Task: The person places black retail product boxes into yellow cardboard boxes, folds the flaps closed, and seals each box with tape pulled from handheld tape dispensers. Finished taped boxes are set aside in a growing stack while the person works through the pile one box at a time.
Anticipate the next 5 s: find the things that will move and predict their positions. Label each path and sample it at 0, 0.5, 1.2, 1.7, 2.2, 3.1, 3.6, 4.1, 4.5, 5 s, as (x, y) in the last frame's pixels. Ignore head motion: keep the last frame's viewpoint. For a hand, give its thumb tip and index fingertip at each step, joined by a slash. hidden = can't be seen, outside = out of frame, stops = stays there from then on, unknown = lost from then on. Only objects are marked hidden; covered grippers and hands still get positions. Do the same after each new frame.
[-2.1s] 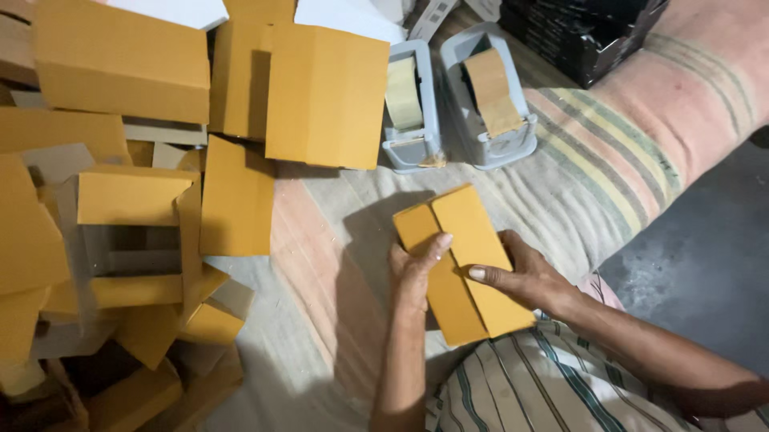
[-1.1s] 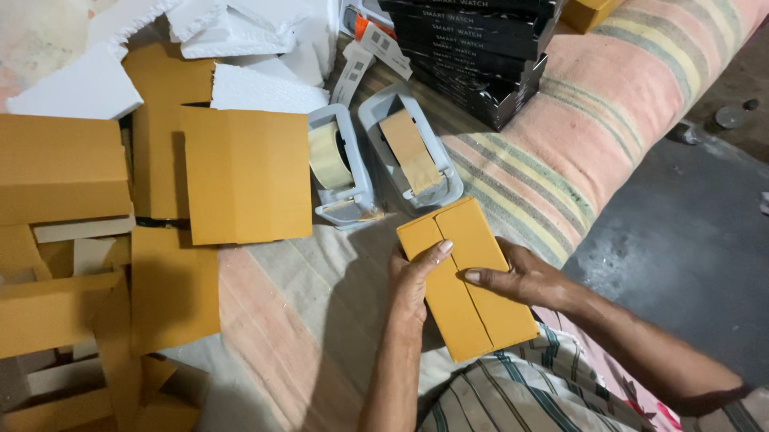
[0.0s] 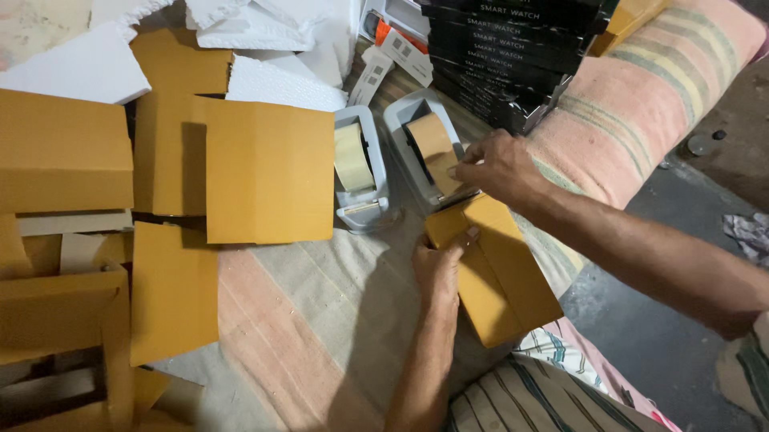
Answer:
small yellow cardboard box: (494, 270) (489, 273) (493, 277) (485, 271) (494, 265) (498, 266) (499, 267) (496, 239) (504, 239) (517, 263)
brown packing tape: (436, 152) (438, 165) (437, 167) (432, 167) (436, 154) (438, 157) (441, 160) (445, 149) (462, 164) (474, 180)
left hand: (471, 231)/(452, 224) (469, 229)/(450, 223) (474, 236)/(450, 227) (466, 240)/(446, 229) (452, 208)/(446, 210) (458, 209)/(460, 214) (476, 220)/(463, 204) (486, 209)/(447, 193) (516, 255)/(465, 224) (541, 322)/(467, 250)
right hand: (450, 172)/(461, 167) (475, 201)/(481, 188) (471, 216)/(489, 203) (467, 234)/(513, 213) (467, 202)/(497, 205) (466, 209)/(492, 197) (468, 212)/(490, 191) (481, 201)/(496, 166) (506, 250)/(523, 185) (529, 294)/(539, 211)

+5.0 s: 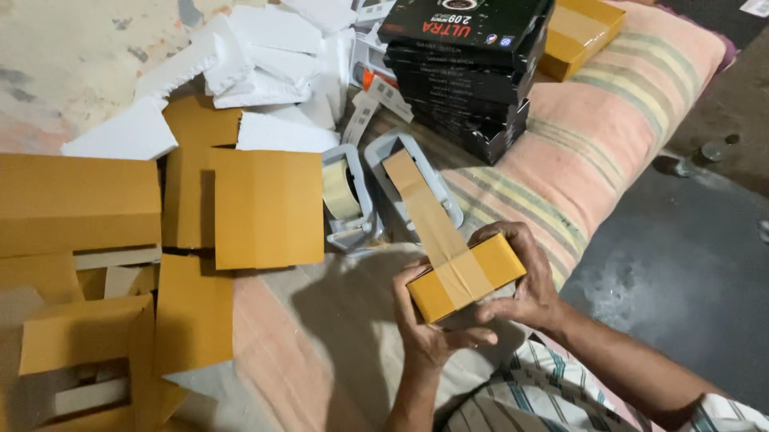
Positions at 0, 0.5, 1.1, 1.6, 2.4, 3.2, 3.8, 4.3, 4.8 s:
small yellow cardboard box: (469, 282) (486, 313) (488, 340) (487, 324) (485, 318) (469, 310) stops
brown packing tape: (427, 212) (438, 232) (442, 255) (441, 248) (442, 250) (414, 209) (418, 213) stops
left hand: (486, 334)/(427, 273) (510, 367)/(446, 305) (455, 350)/(444, 311) (452, 331)/(452, 313) (443, 326)/(448, 301) (457, 330)/(453, 318) (449, 328)/(433, 302) (427, 279)/(436, 274) (425, 282)/(437, 286)
right hand: (481, 310)/(490, 235) (558, 290)/(500, 279) (518, 326)/(510, 292) (523, 330)/(508, 284) (524, 327)/(509, 274) (434, 339)/(432, 254) (453, 356)/(451, 269) (455, 375)/(455, 280) (475, 376)/(480, 302)

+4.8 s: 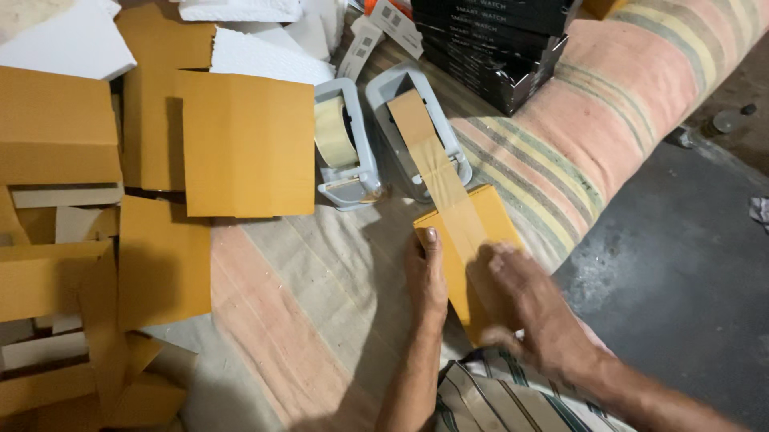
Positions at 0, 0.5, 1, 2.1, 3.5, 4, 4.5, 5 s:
small yellow cardboard box: (476, 264) (480, 241) (465, 216) (473, 234) (494, 254) (503, 278) (501, 267) (508, 255)
brown packing tape: (430, 158) (423, 135) (428, 139) (424, 126) (446, 160) (449, 189) (450, 189) (455, 184)
left hand: (430, 232)/(440, 238) (419, 202)/(434, 198) (449, 231)/(432, 200) (454, 205)/(436, 200) (480, 254)/(466, 226) (431, 282)/(441, 248) (445, 230)/(432, 212) (438, 216)/(428, 205)
right hand: (479, 335)/(491, 257) (456, 202)/(467, 172) (473, 232)/(482, 169) (442, 174)/(485, 196) (511, 269)/(486, 213) (507, 233)/(506, 216) (500, 204)/(492, 188) (511, 195)/(504, 172)

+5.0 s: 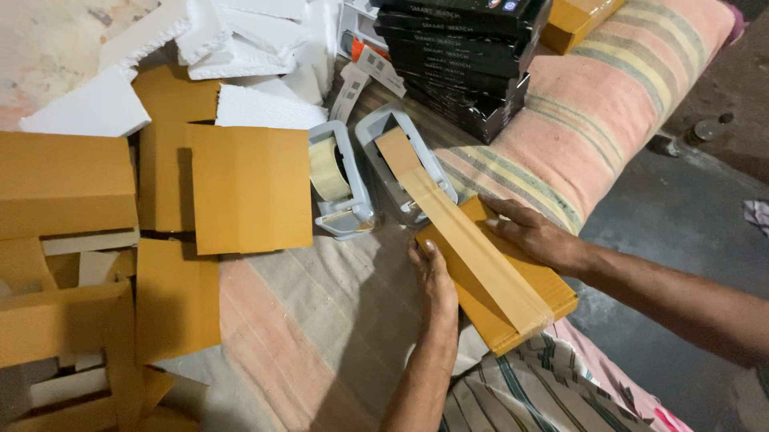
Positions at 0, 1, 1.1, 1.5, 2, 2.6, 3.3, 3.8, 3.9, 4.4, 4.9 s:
small yellow cardboard box: (494, 276) (501, 281) (500, 281) (500, 280) (495, 281) (473, 269) (474, 269) (482, 272) (486, 273) (481, 274) (479, 274)
brown packing tape: (441, 212) (436, 211) (435, 212) (435, 209) (431, 206) (413, 181) (410, 176) (417, 185) stops
left hand: (427, 244)/(418, 232) (417, 248)/(419, 233) (417, 249)/(418, 230) (419, 251)/(416, 229) (424, 256)/(417, 232) (430, 260)/(416, 237) (428, 259)/(418, 236) (437, 255)/(420, 232) stops
right hand: (491, 221)/(485, 200) (499, 222)/(489, 198) (497, 223)/(488, 196) (503, 227)/(490, 196) (500, 233)/(484, 199) (456, 331)/(452, 242) (448, 319)/(445, 231) (496, 274)/(505, 223) (478, 244)/(483, 197) (458, 247)/(460, 212) (451, 248)/(460, 208)

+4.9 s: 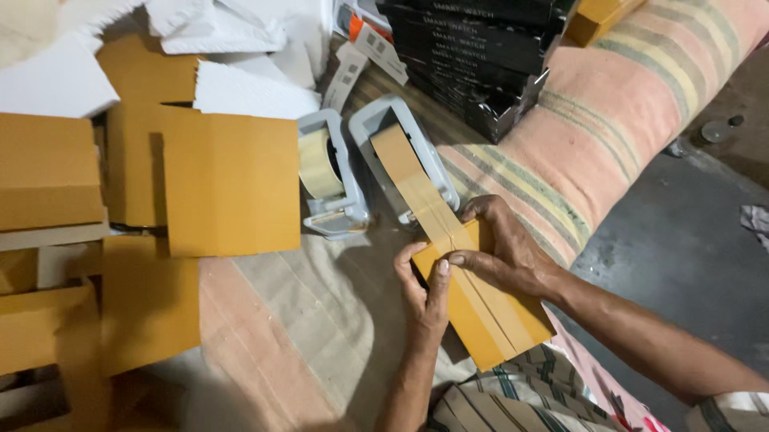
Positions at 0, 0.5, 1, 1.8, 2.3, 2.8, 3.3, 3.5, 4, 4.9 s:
small yellow cardboard box: (483, 292) (453, 266) (451, 272) (440, 248) (433, 249) (432, 258) (450, 246) (446, 238) (462, 283) (457, 270)
brown packing tape: (416, 186) (407, 178) (399, 172) (393, 161) (394, 175) (399, 178) (404, 176) (404, 169) (413, 203) (417, 199)
left hand: (442, 264)/(423, 245) (435, 268)/(403, 244) (448, 267)/(417, 218) (437, 250)/(388, 186) (440, 286)/(391, 226) (452, 284)/(426, 250) (451, 312)/(449, 265) (442, 296)/(432, 249) (442, 277)/(434, 245) (368, 249)/(392, 229)
right hand: (454, 262)/(465, 217) (439, 251)/(470, 194) (456, 206)/(463, 189) (460, 167)/(463, 148) (426, 254)/(453, 201) (474, 197)/(460, 211) (497, 174)/(470, 200) (499, 165)/(471, 189) (543, 227)/(487, 244) (469, 215)/(459, 222)

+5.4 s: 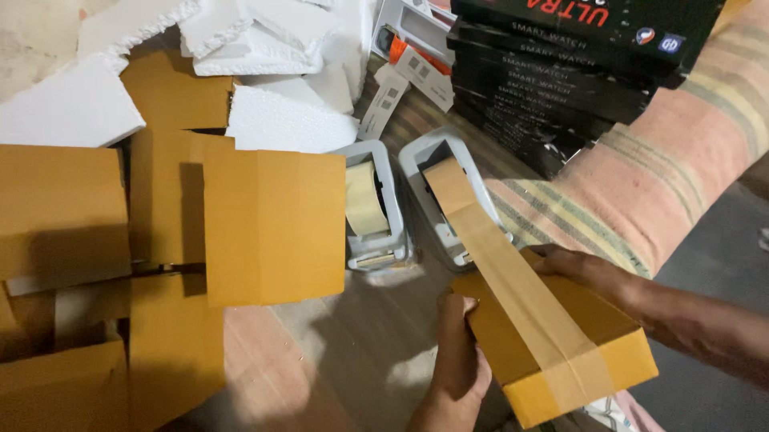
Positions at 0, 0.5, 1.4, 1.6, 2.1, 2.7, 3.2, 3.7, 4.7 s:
small yellow cardboard box: (550, 336) (552, 350) (573, 365) (569, 367) (578, 370) (622, 366) (649, 355) (665, 357) (620, 374)
brown packing tape: (490, 250) (496, 266) (514, 267) (511, 267) (507, 272) (528, 261) (558, 250) (557, 250) (516, 261)
left hand: (467, 294)/(489, 278) (475, 304)/(479, 287) (458, 309)/(468, 294) (459, 311)/(468, 295) (488, 312)/(492, 292) (503, 325)/(499, 318) (506, 332)/(500, 322) (542, 392)/(531, 313) (551, 384)/(538, 350)
right hand: (540, 258)/(523, 259) (553, 274)/(539, 255) (557, 281)/(531, 269) (554, 288)/(530, 272) (582, 285)/(561, 270) (597, 407)/(627, 318) outside/(697, 427) (636, 392)/(648, 355) (617, 359)/(619, 310)

